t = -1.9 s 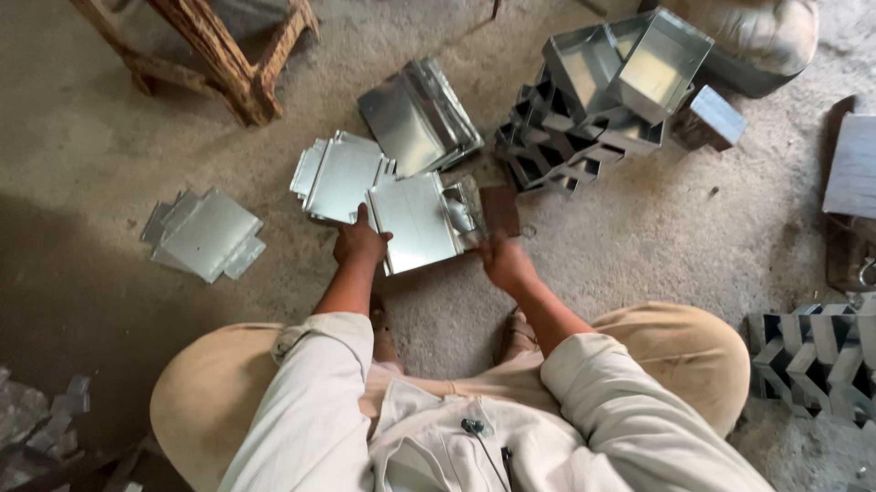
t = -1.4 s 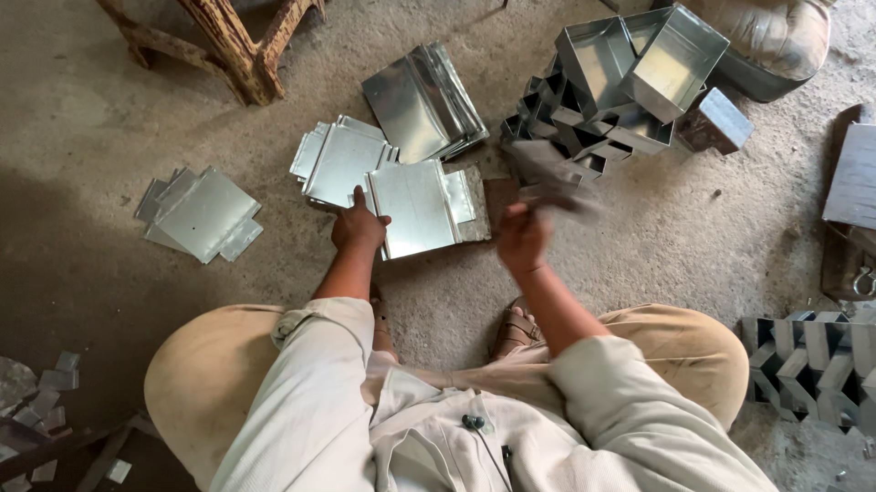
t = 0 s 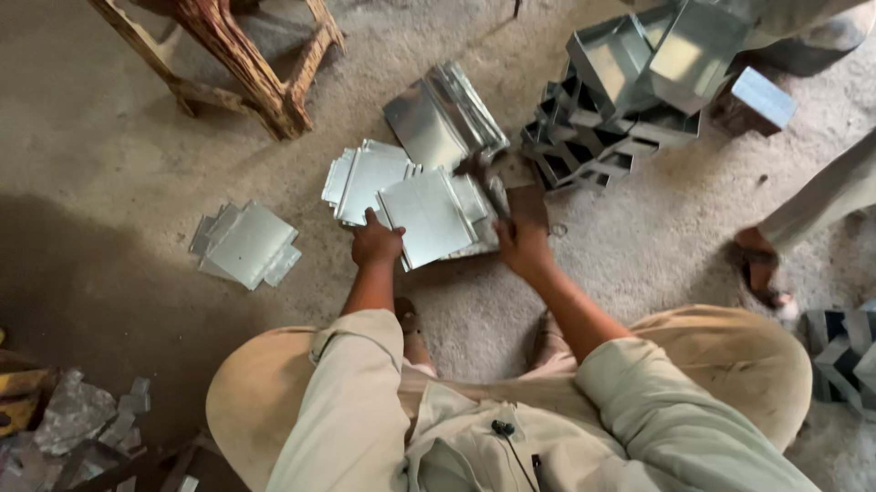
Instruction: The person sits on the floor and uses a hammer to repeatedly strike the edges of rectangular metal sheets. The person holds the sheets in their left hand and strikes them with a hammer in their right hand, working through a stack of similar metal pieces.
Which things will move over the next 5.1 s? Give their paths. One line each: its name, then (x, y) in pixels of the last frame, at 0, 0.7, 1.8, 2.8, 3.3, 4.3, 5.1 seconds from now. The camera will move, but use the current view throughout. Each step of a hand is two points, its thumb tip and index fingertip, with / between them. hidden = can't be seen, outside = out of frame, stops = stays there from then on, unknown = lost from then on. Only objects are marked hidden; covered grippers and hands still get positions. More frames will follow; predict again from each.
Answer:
hammer: (493, 189) (508, 161) (486, 194) (506, 208) (612, 190) (540, 160) (507, 207)
tabbed metal sheet: (427, 219) (427, 214) (422, 211) (422, 202) stops
left hand: (404, 229)/(367, 206) (411, 240)/(356, 200) (407, 233)/(341, 221) (407, 225)/(346, 218) (405, 226)/(344, 220) (406, 221)/(358, 218) (402, 218)/(356, 217)
right hand: (498, 220)/(507, 217) (514, 205)/(527, 216) (503, 232)/(513, 232) (511, 242)/(518, 228) (538, 223)/(540, 213) (540, 223)/(546, 219) (516, 249)/(525, 239)

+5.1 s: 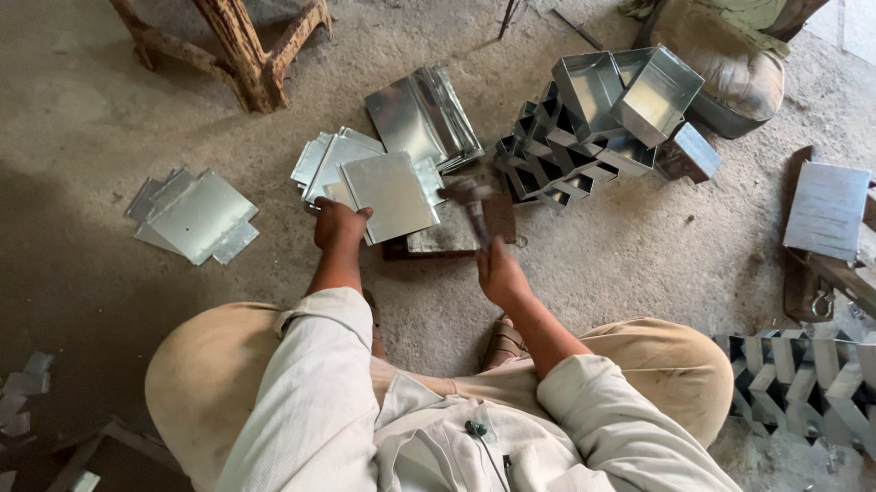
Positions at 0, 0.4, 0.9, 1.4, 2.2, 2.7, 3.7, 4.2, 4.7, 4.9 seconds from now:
hammer: (475, 212) (477, 240) (477, 240) (501, 194) (472, 210) (482, 192) (476, 179) (479, 171) (475, 166) (458, 205)
tabbed metal sheet: (390, 195) (380, 190) (385, 197) (373, 216) stops
left hand: (370, 211)/(322, 205) (342, 189)/(318, 181) (354, 175)/(338, 164) (318, 208)/(308, 199) (346, 202)/(317, 189) (341, 201)/(313, 185) stops
right hand: (479, 252)/(488, 244) (474, 271)/(482, 264) (471, 260)/(476, 264) (494, 218)/(503, 217) (475, 244)/(483, 242) (480, 226)/(485, 223) (471, 210)/(478, 206) (472, 200)/(478, 196) (467, 200)/(473, 191) (453, 231)/(459, 219)

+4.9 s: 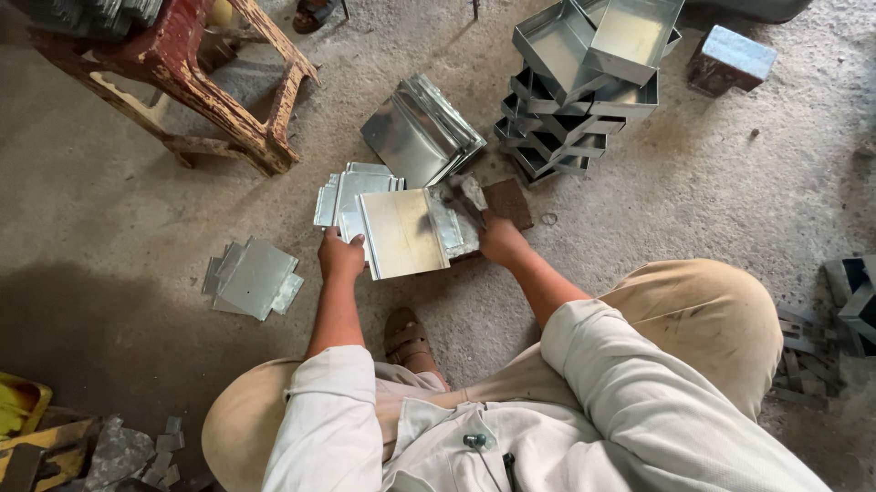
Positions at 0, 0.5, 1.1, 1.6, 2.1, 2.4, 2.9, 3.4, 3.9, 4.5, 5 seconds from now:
hammer: (475, 201) (512, 209) (525, 204) (523, 135) (492, 212) (578, 198) (564, 151) (548, 127) (487, 179) (513, 146) (497, 148)
tabbed metal sheet: (402, 234) (409, 200) (432, 234) (427, 227) (425, 225) (426, 222) (429, 224) (433, 224) stops
left hand: (362, 236)/(341, 228) (372, 213)/(360, 211) (391, 251)/(358, 245) (406, 240)/(372, 251) (407, 243)/(345, 239) (410, 244)/(352, 225) (411, 245)/(351, 225) (415, 247)/(358, 219) (416, 249)/(362, 220) (420, 253)/(368, 220) (414, 253)/(402, 221)
right hand: (477, 228)/(481, 214) (502, 216)/(509, 227) (513, 215)/(521, 221) (523, 194)/(526, 188) (500, 239)/(508, 237) (515, 219)/(521, 217) (524, 211)/(526, 207) (538, 178)/(537, 185) (500, 220)/(512, 221) (503, 200)/(509, 203) (508, 196)/(515, 195)

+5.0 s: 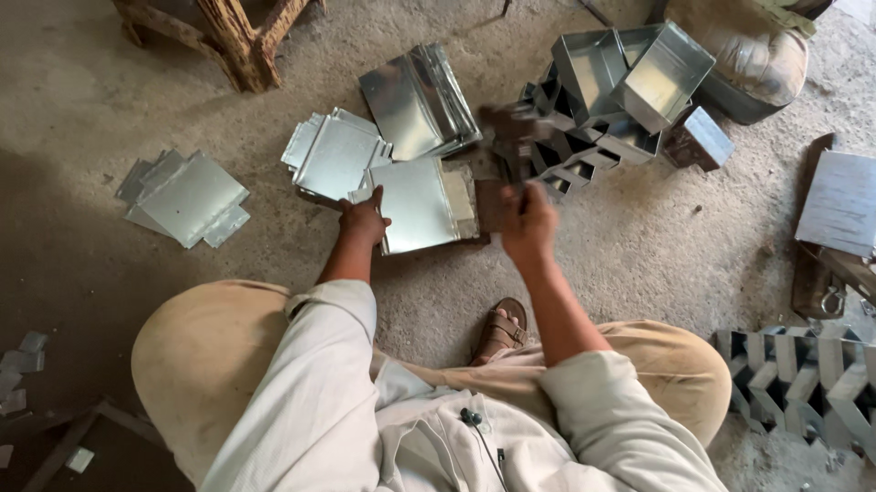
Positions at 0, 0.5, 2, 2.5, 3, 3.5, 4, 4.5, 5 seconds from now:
hammer: (515, 145) (484, 178) (459, 205) (484, 177) (494, 156) (493, 129) (467, 137) (453, 165) (493, 152)
tabbed metal sheet: (415, 204) (415, 211) (406, 214) (406, 216) (406, 218) (405, 222) (404, 219) (403, 217) (400, 212)
left hand: (383, 221)/(379, 185) (385, 226)/(381, 191) (377, 237)/(374, 201) (376, 240)/(371, 203) (376, 242)/(371, 205) (375, 245)/(370, 206) (374, 245)/(368, 207) (374, 241)/(368, 204) (373, 234)/(363, 198)
right hand: (509, 194)/(515, 195) (486, 211)/(493, 213) (467, 222)/(473, 218) (473, 205)/(484, 201) (476, 187)/(484, 186) (476, 173)/(483, 173) (461, 184)/(468, 181) (459, 210)/(468, 204) (484, 202)/(492, 198)

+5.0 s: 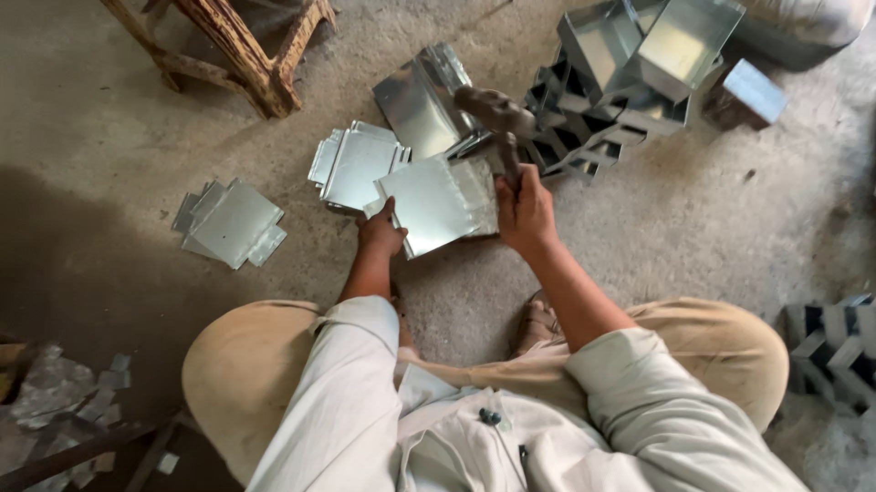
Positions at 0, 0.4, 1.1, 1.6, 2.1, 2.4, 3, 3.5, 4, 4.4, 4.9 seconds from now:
hammer: (502, 130) (500, 140) (486, 193) (509, 204) (524, 204) (532, 213) (544, 216) (536, 129) (522, 186) (566, 138) (507, 165)
tabbed metal sheet: (427, 205) (420, 193) (414, 188) (404, 185) (392, 114) (417, 187) (419, 197) (439, 205) (422, 188) stops
left hand: (404, 231)/(389, 197) (399, 225)/(381, 194) (394, 213)/(373, 185) (384, 214)/(356, 185) (386, 138)/(386, 96) (464, 201)/(475, 167) (390, 188)/(347, 177) (409, 217)/(369, 203) (398, 209)/(353, 182) (403, 205)/(355, 203) (399, 204)/(367, 208)
right hand: (501, 183)/(509, 178) (503, 195)/(512, 194) (507, 223)/(519, 217) (524, 239)/(532, 233) (524, 233)/(536, 233) (534, 238)/(536, 240) (539, 231)/(541, 232) (545, 180)/(550, 163) (518, 214)/(522, 199) (552, 196)/(552, 189) (513, 194)/(528, 208)

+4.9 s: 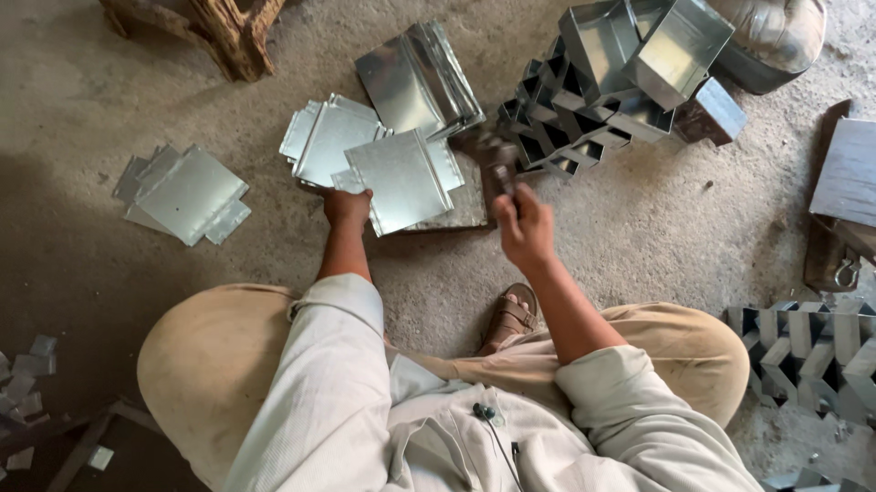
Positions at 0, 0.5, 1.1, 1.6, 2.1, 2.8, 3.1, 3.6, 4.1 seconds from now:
hammer: (495, 164) (481, 180) (510, 159) (486, 164) (478, 180) (522, 128) (467, 198) (510, 183) (552, 164)
right hand: (499, 194)/(510, 209) (488, 207)/(498, 216) (508, 196)/(506, 201) (494, 200)/(501, 204) (485, 208)/(496, 212) (510, 179)/(513, 188) (479, 223)/(487, 224) (495, 204)/(495, 206) (513, 188)/(512, 196)

